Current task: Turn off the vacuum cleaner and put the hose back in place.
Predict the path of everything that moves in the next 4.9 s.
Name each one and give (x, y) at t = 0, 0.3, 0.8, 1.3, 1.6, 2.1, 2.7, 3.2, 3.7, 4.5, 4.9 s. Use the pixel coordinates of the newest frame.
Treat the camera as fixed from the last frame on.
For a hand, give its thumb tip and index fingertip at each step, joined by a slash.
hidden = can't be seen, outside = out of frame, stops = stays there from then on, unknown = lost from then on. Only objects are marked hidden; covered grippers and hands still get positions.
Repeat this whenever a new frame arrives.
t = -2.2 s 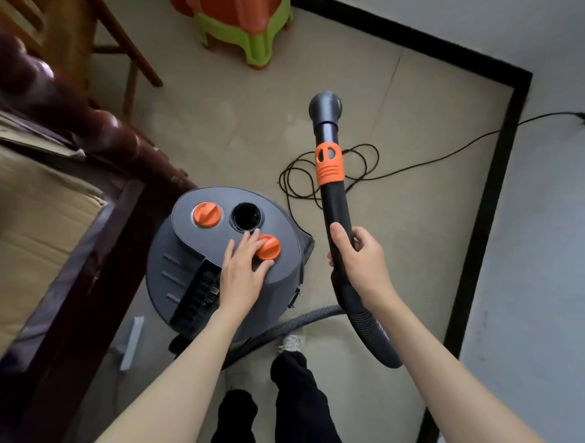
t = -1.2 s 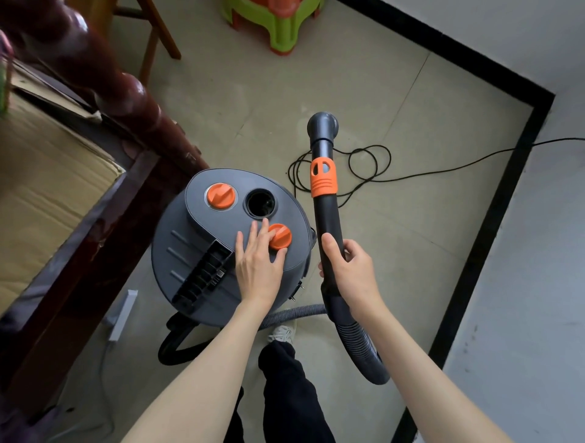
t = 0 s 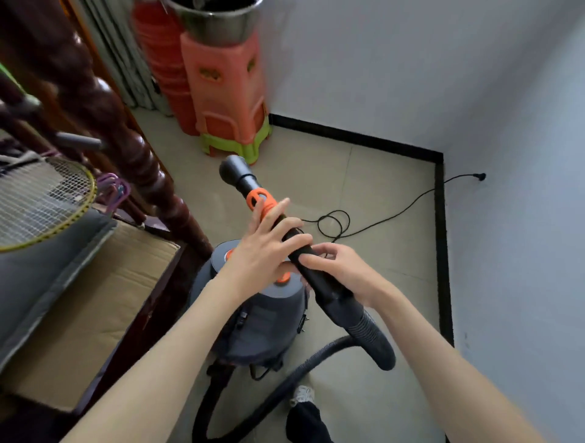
black ribbed vacuum hose with handle: (352, 320) (385, 298) (506, 263) outside (438, 442) (284, 376) (250, 372) (236, 373) (236, 363) (238, 363) (245, 385)
left hand: (293, 265)/(303, 240) (282, 277)/(272, 241) (257, 308)/(211, 249) outside outside outside (193, 377)/(191, 360) (197, 375)/(200, 354) (199, 368)/(204, 348) (204, 366)/(208, 342) (207, 387)/(212, 352)
right hand: (297, 256)/(301, 257) (373, 272)/(364, 279) (474, 388)/(497, 384) outside outside outside/(315, 411) (234, 398)/(254, 378) (210, 383)/(228, 369) (221, 369)/(235, 358) (226, 369)/(239, 363) (237, 407)/(256, 374)

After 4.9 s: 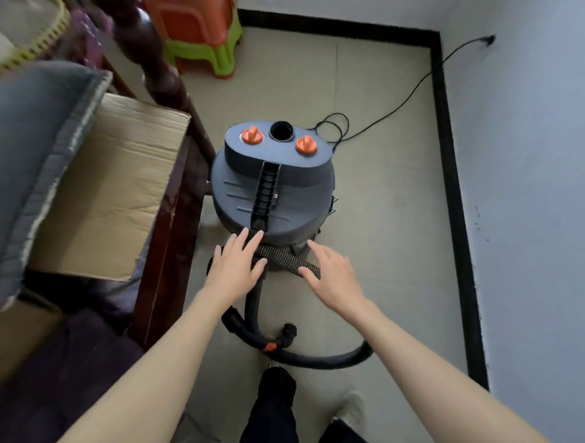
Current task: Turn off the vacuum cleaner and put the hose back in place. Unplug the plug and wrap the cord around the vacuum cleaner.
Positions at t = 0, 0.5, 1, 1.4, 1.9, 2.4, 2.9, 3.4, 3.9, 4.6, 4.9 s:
black ribbed vacuum hose with handle: (292, 263) (325, 284) stops
black power cord with plug: (341, 133) (341, 133) (341, 133) (341, 133) (341, 133) (341, 133) (341, 133) (351, 124) (337, 126) (335, 120) (328, 125)
left hand: (263, 256)/(257, 226) (582, 315)/outside outside outside outside outside (476, 16)/(476, 12) (485, 40)/(480, 46) (449, 32)/(445, 39) outside (351, 27)/(359, 26)
right hand: (300, 264)/(309, 236) outside outside outside outside outside (512, 6)/outside (500, 40)/(493, 28) (497, 39)/(494, 28) (413, 27)/(420, 29) (401, 7)/(397, 13)

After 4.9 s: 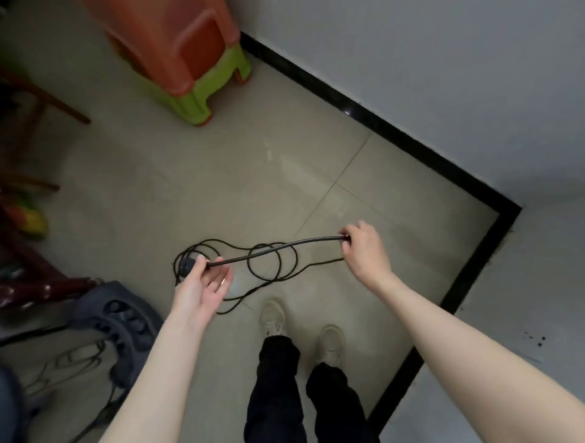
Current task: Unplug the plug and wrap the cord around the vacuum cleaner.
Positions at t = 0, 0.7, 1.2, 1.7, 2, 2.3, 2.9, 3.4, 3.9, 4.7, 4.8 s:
black power cord with plug: (261, 260) (251, 268) (259, 266) (252, 272) (252, 271) (245, 274) (248, 281) (267, 274) (239, 247) (140, 288) (135, 298)
left hand: (205, 254)/(213, 261) (188, 305)/(192, 297) (221, 299)/(226, 300) (246, 282)/(248, 284) (246, 268)/(238, 252) (242, 255)/(237, 248) (221, 280)/(208, 283) (186, 280)/(188, 282) (130, 295)/(134, 292) unknown
right hand: (345, 240)/(342, 239) (228, 248)/(237, 252) (232, 273)/(235, 277) (267, 276)/(269, 274) (279, 263)/(301, 264) (273, 263)/(288, 262) (256, 264)/(257, 265) (231, 258)/(232, 262) (121, 267)/(117, 283) outside outside

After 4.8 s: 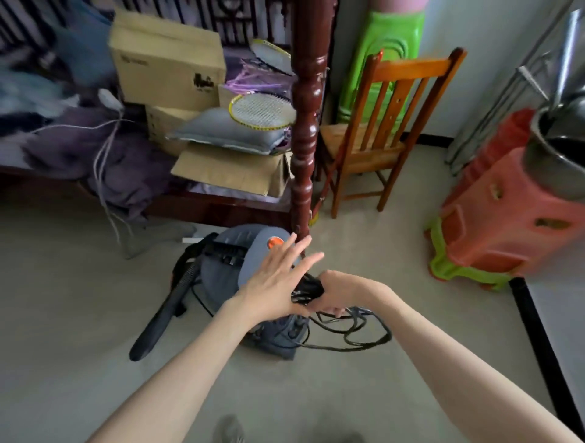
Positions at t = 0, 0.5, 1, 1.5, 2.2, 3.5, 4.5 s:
gray canister vacuum cleaner: (245, 279) (245, 279) (245, 279) (245, 279) (245, 279) (336, 297) (403, 267)
black power cord with plug: (329, 312) (220, 277) (226, 222) (233, 215) (247, 264) (347, 294) (431, 259)
left hand: (309, 308)/(320, 252) (212, 283)/(217, 268) (212, 208)/(223, 194) (230, 197)/(225, 194) (236, 240)/(237, 227) (320, 290)/(308, 268) (410, 239)/(407, 223)
right hand: (309, 307)/(324, 307) (230, 266)/(235, 269) (244, 205)/(239, 198) (246, 195)/(248, 196) (234, 254)/(261, 249) (337, 282)/(348, 261) (415, 251)/(418, 238)

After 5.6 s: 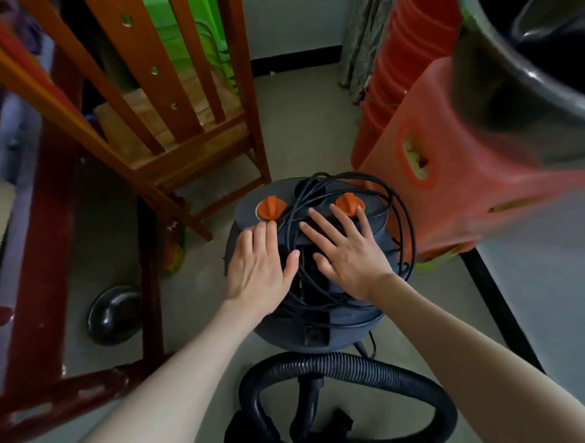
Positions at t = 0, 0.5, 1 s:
gray canister vacuum cleaner: (313, 265) (286, 191) (294, 168)
black power cord with plug: (346, 242) (324, 175) (329, 154)
left hand: (295, 247)/(264, 226) (283, 177)/(261, 151) (286, 151)/(274, 120)
right hand: (313, 253)/(302, 222) (299, 186)/(294, 152) (294, 156)/(293, 127)

